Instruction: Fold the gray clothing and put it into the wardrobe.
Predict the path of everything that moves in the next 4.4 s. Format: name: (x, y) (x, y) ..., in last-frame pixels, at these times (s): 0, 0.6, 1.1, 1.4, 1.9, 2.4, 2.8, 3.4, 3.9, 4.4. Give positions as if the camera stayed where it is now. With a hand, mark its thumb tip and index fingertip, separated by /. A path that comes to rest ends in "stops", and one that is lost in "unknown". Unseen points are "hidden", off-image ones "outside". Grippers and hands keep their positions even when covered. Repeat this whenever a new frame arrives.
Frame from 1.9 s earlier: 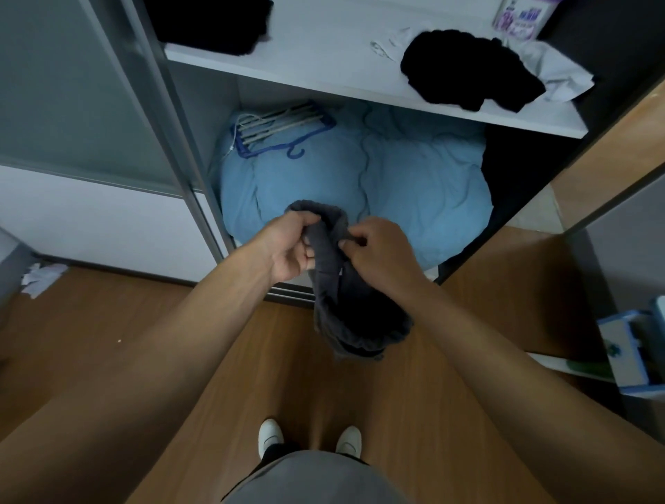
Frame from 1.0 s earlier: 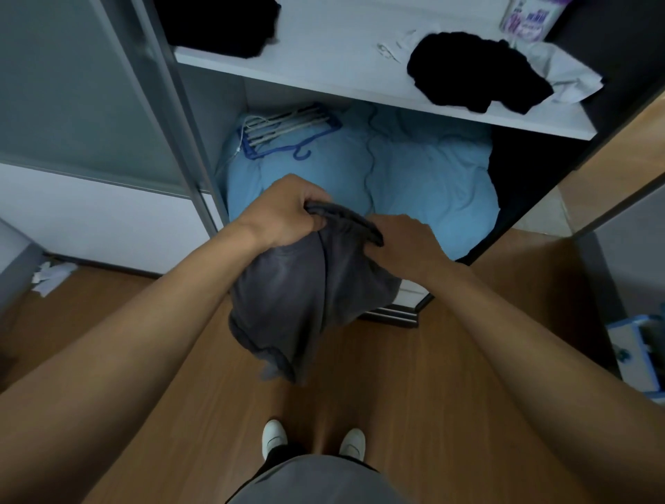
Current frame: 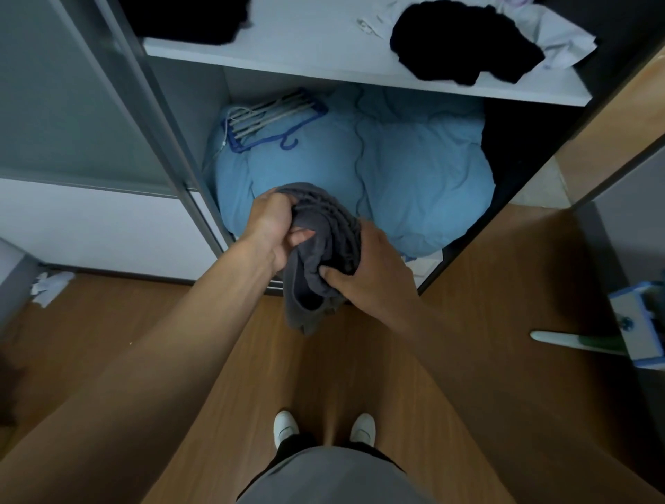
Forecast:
gray pants: (318, 249) (329, 261) (361, 269) (358, 262) (366, 245) (365, 282) (351, 298) (363, 284) (363, 294) (350, 296)
left hand: (292, 207)/(307, 192) (279, 205)/(291, 206) (325, 201)/(322, 195) (334, 201)/(329, 197) (338, 185)/(346, 186) (337, 267)/(333, 255) (325, 222)/(344, 234) (313, 239)/(331, 245) (298, 252)/(325, 269) (317, 242)/(337, 252)
right hand: (322, 266)/(349, 224) (374, 230)/(364, 217) (420, 193)/(398, 202) (395, 227)/(401, 213) (427, 194)/(404, 204) (406, 217)/(382, 229) (404, 270)/(390, 269) (453, 208)/(418, 222) (409, 239)/(386, 249) (403, 256)/(392, 255)

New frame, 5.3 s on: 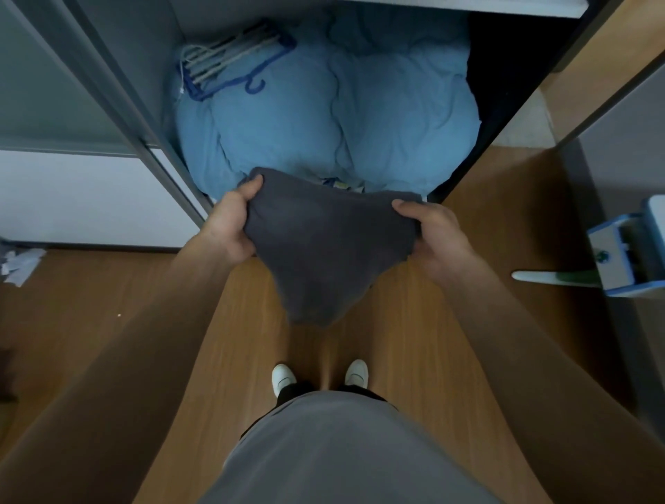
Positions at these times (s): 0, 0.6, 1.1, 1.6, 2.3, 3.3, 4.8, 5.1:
gray pants: (324, 239) (308, 229) (317, 240) (314, 242) (320, 252) (305, 258) (300, 233) (319, 236)
left hand: (266, 178)/(281, 184) (263, 169)/(263, 170) (262, 180)/(263, 167) (264, 204)/(273, 185) (272, 186)/(279, 177) (255, 219)/(244, 216) (208, 169)/(240, 179) (275, 262)/(287, 244)
right hand: (390, 204)/(384, 201) (349, 206)/(351, 194) (356, 201)/(349, 182) (363, 200)/(357, 188) (371, 215)/(358, 204) (354, 229)/(352, 235) (357, 209)/(333, 194) (362, 204)/(342, 193)

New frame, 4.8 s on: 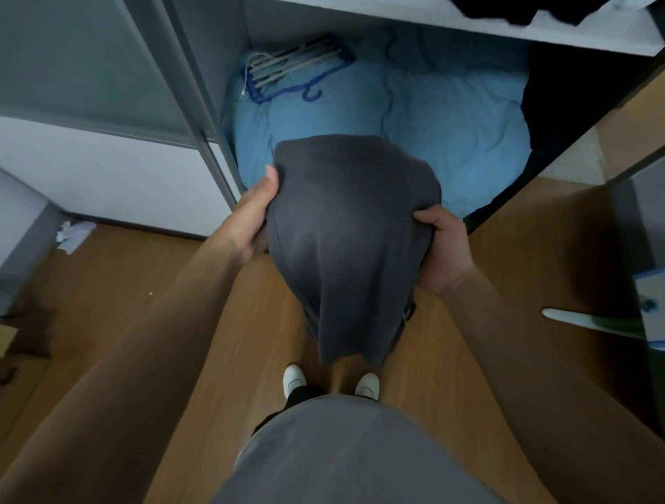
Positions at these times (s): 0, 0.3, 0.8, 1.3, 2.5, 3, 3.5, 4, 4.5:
gray pants: (351, 234) (367, 239) (343, 253) (295, 259) (270, 47) outside outside outside outside
left hand: (277, 165)/(301, 177) (328, 258)/(334, 243) (329, 212)/(327, 199) (285, 188)/(293, 171) (236, 16)/outside outside outside outside outside
right hand: (409, 218)/(389, 202) (414, 214)/(394, 202) (398, 238)/(398, 239) (349, 277)/(351, 253) (364, 73)/(299, 129) unknown

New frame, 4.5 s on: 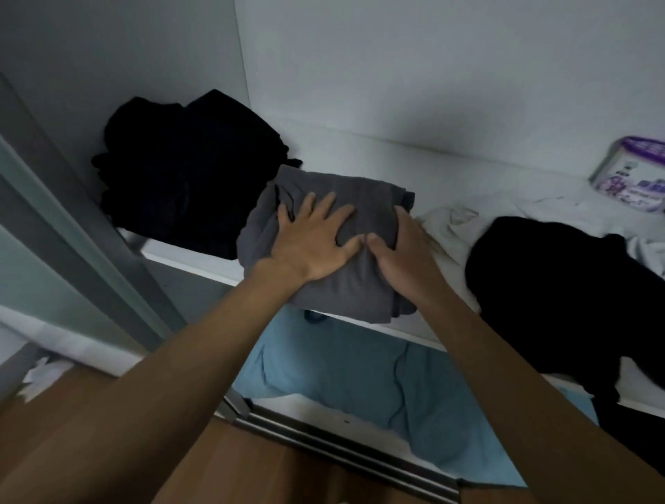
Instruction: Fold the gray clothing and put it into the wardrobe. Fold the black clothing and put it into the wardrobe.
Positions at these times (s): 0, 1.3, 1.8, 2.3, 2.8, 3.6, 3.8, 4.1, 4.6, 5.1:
gray pants: (335, 241) (334, 226) stops
black long-sleeve top: (566, 296) (601, 345) outside outside outside outside (330, 503) (330, 486) outside outside
left hand: (363, 237)/(353, 207) (650, 440)/(602, 313) outside outside outside outside outside (248, 480)/outside outside outside
right hand: (368, 229)/(388, 207) outside outside unknown

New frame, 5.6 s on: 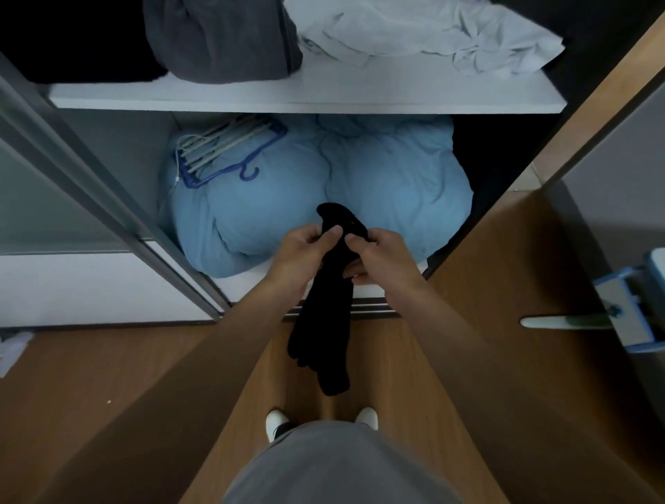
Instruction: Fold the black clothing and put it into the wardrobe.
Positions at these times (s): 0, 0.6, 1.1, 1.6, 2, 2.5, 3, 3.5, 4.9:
black long-sleeve top: (327, 301) (334, 276) (326, 287) (309, 295) (311, 287) (300, 306) (316, 293) (334, 274) (292, 281)
left hand: (337, 229)/(339, 241) (339, 234)/(346, 222) (334, 219)/(341, 212) (305, 253)/(292, 254) (296, 256)/(283, 276) (300, 248)/(311, 247) (286, 264)/(284, 268) (300, 297)/(295, 297) (193, 260)/(213, 247)
right hand: (347, 236)/(346, 245) (356, 242)/(334, 236) (333, 213)/(336, 208) (321, 214)/(321, 224) (333, 228)/(313, 221) (315, 258)/(307, 252) (304, 229)/(296, 231) (329, 206)/(322, 210) (359, 239)/(353, 251)

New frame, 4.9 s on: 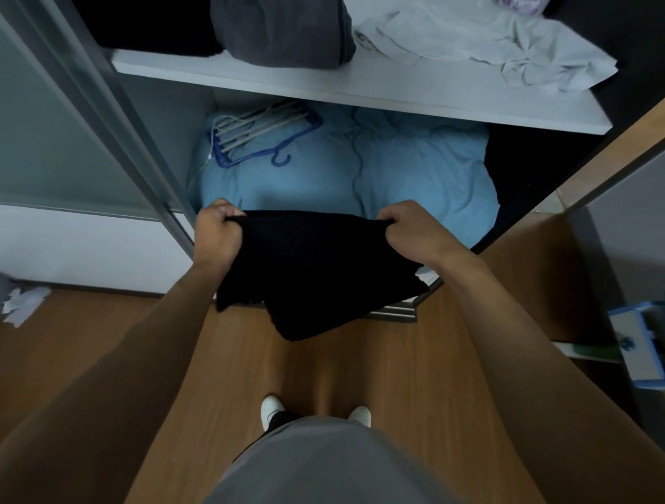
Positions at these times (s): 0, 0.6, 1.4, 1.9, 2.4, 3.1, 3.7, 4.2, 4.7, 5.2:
black long-sleeve top: (320, 265) (334, 286) (332, 283) (353, 268) (336, 250) (339, 271) (321, 253) (353, 277) (352, 270) (346, 271)
left hand: (227, 232)/(247, 223) (256, 226)/(260, 233) unknown
right hand: (392, 232)/(385, 242) (331, 261)/(345, 261) (311, 225)/(343, 231) (341, 185)/(337, 187) (373, 241)/(373, 240) (365, 235)/(360, 228) (343, 234)/(357, 223) (407, 222)/(380, 228) (395, 234)/(387, 244) (404, 237)/(387, 239)

